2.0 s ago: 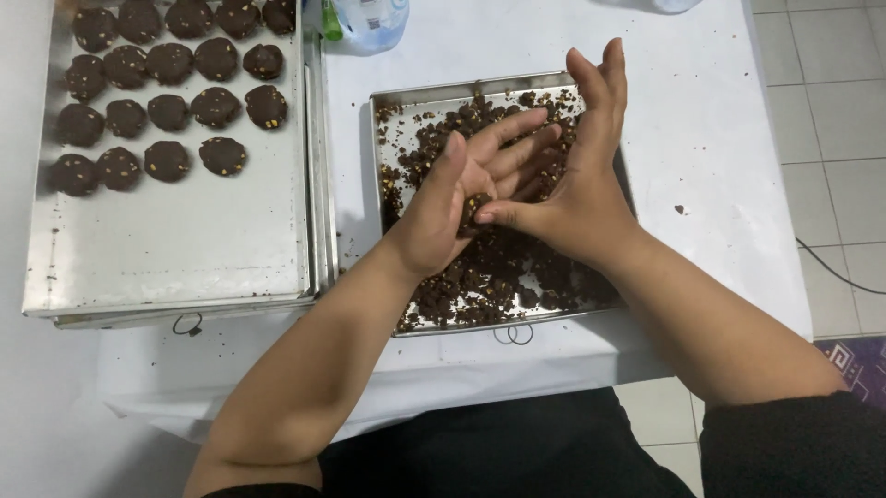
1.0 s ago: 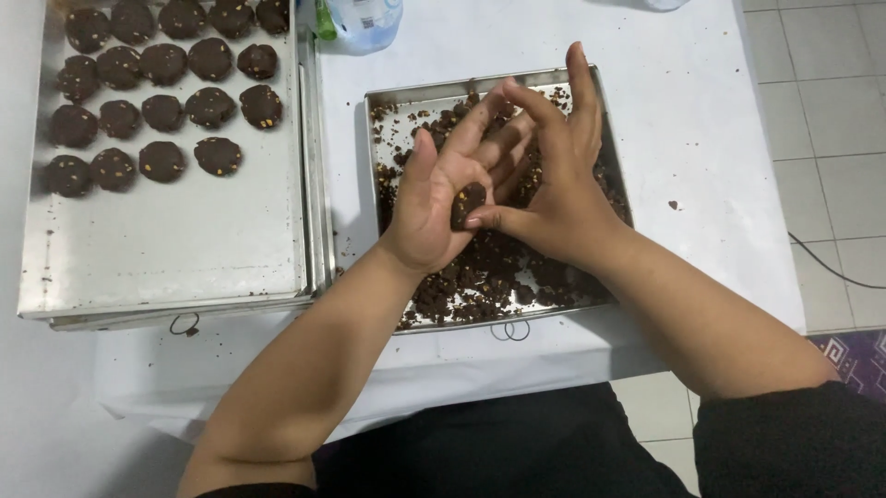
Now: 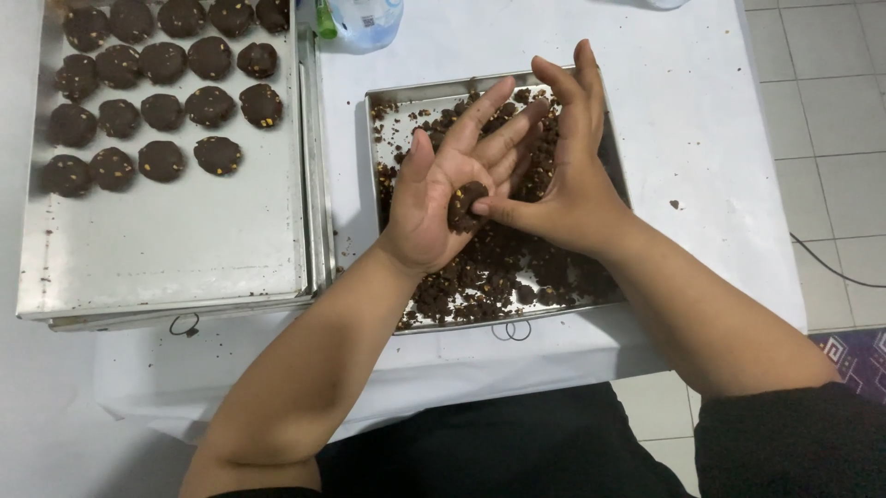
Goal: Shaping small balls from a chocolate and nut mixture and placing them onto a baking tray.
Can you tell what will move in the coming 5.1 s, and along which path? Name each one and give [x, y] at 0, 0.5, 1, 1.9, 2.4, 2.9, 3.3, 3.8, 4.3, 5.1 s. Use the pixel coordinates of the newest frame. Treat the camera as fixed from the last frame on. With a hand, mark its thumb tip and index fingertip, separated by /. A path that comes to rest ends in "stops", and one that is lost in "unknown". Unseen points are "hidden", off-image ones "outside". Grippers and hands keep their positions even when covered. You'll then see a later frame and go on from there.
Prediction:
chocolate nut dough ball: [468, 206] [467, 206] [469, 208] [456, 191] [466, 178] [488, 153] [497, 138] [507, 139] [508, 126] [510, 129]
left hand: [409, 131]/[501, 89] [413, 132]/[502, 90] [421, 138]/[509, 91] [381, 114]/[485, 84] [427, 114]/[503, 108] [464, 140]/[471, 97] [488, 144]/[489, 119] [502, 145]/[507, 127] [507, 149]/[502, 113] [509, 158]/[497, 126]
right hand: [481, 206]/[548, 69] [486, 200]/[543, 72] [486, 203]/[536, 72] [479, 215]/[473, 186] [489, 194]/[483, 162] [507, 168]/[499, 144] [518, 153]/[515, 128] [521, 150]/[523, 128] [528, 143]/[530, 118] [530, 147]/[533, 124]

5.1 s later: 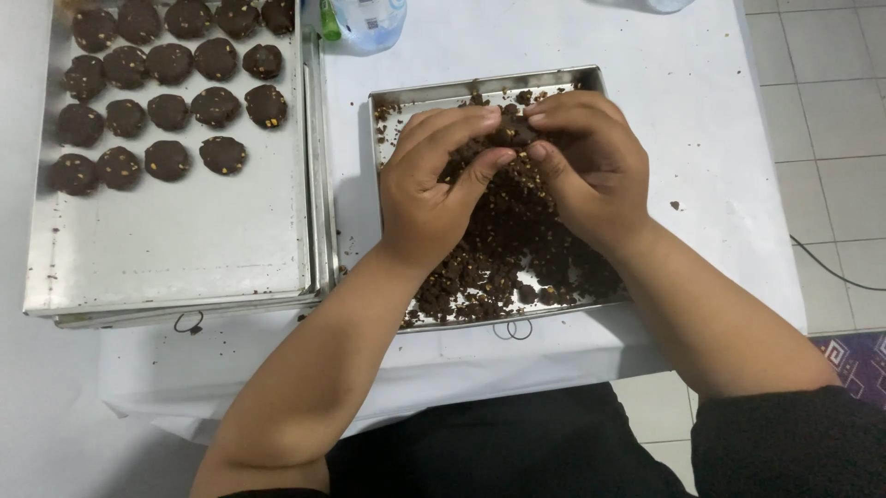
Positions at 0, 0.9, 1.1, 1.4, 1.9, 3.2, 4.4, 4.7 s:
left hand: [511, 159]/[499, 128] [513, 157]/[497, 110] [502, 151]/[489, 110] [499, 149]/[487, 108] [499, 149]/[487, 121] [504, 151]/[494, 115] [496, 149]/[494, 110] [496, 146]/[494, 109]
right hand: [532, 148]/[535, 125] [535, 140]/[531, 109] [525, 146]/[524, 108] [533, 138]/[532, 100] [522, 148]/[522, 116] [524, 150]/[530, 129] [517, 152]/[533, 104] [526, 139]/[529, 104]

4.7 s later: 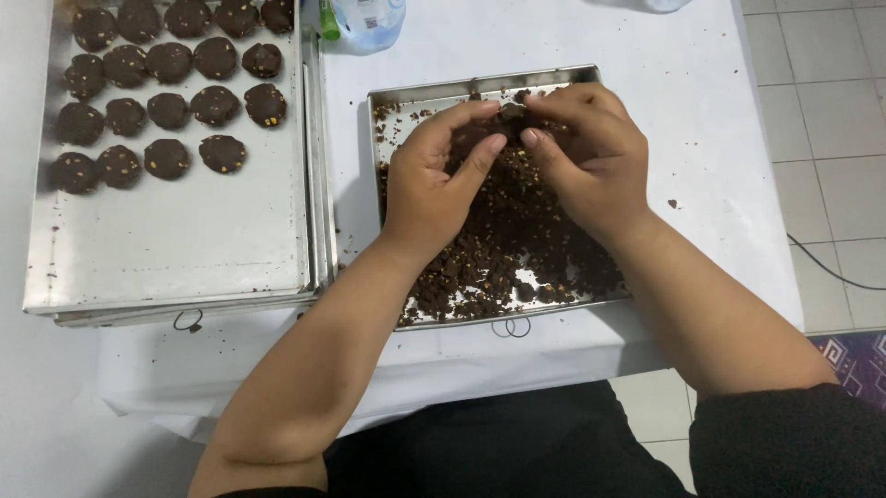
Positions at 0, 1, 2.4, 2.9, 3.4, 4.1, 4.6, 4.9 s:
chocolate nut dough ball: [514, 122] [515, 128] [512, 133] [519, 131] [517, 137] stops
left hand: [499, 144]/[496, 107] [504, 149]/[499, 119] [506, 152]/[506, 132] [507, 154]/[502, 126] [506, 152]/[511, 128] [507, 157]/[505, 135] stops
right hand: [529, 138]/[532, 103] [530, 142]/[531, 122] [523, 150]/[523, 135] [537, 144]/[529, 122] [530, 151]/[526, 130] [525, 155]/[522, 139] stops

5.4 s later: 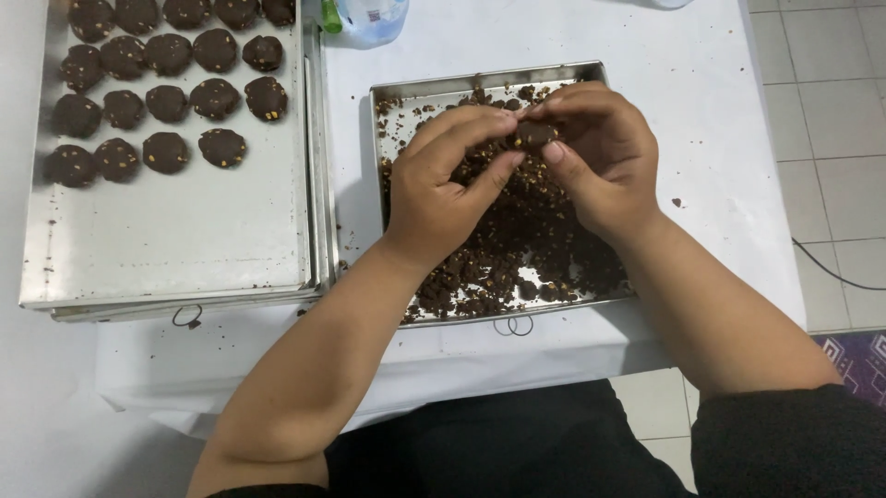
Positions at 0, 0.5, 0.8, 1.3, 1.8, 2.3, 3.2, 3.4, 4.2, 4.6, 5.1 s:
chocolate nut dough ball: [533, 134] [524, 133] [523, 131] [514, 120] [503, 121] [278, 157] [279, 148] stops
left hand: [519, 159]/[512, 124] [513, 152]/[507, 122] [510, 153]/[511, 121] [507, 147]/[499, 107] [481, 138]/[479, 104] [270, 169]/[257, 145] [240, 170]/[226, 124] [340, 150]/[332, 108] [478, 145]/[480, 91] [483, 142]/[475, 90] [485, 141]/[474, 92]
right hand: [546, 148]/[548, 123] [539, 153]/[537, 131] [539, 147]/[536, 132] [523, 153]/[530, 106] [511, 163]/[519, 106] [504, 159]/[513, 99] [498, 256]/[468, 189] [516, 234]/[499, 206] [531, 239]/[500, 177] [552, 179]/[527, 145] [556, 253]/[536, 157]

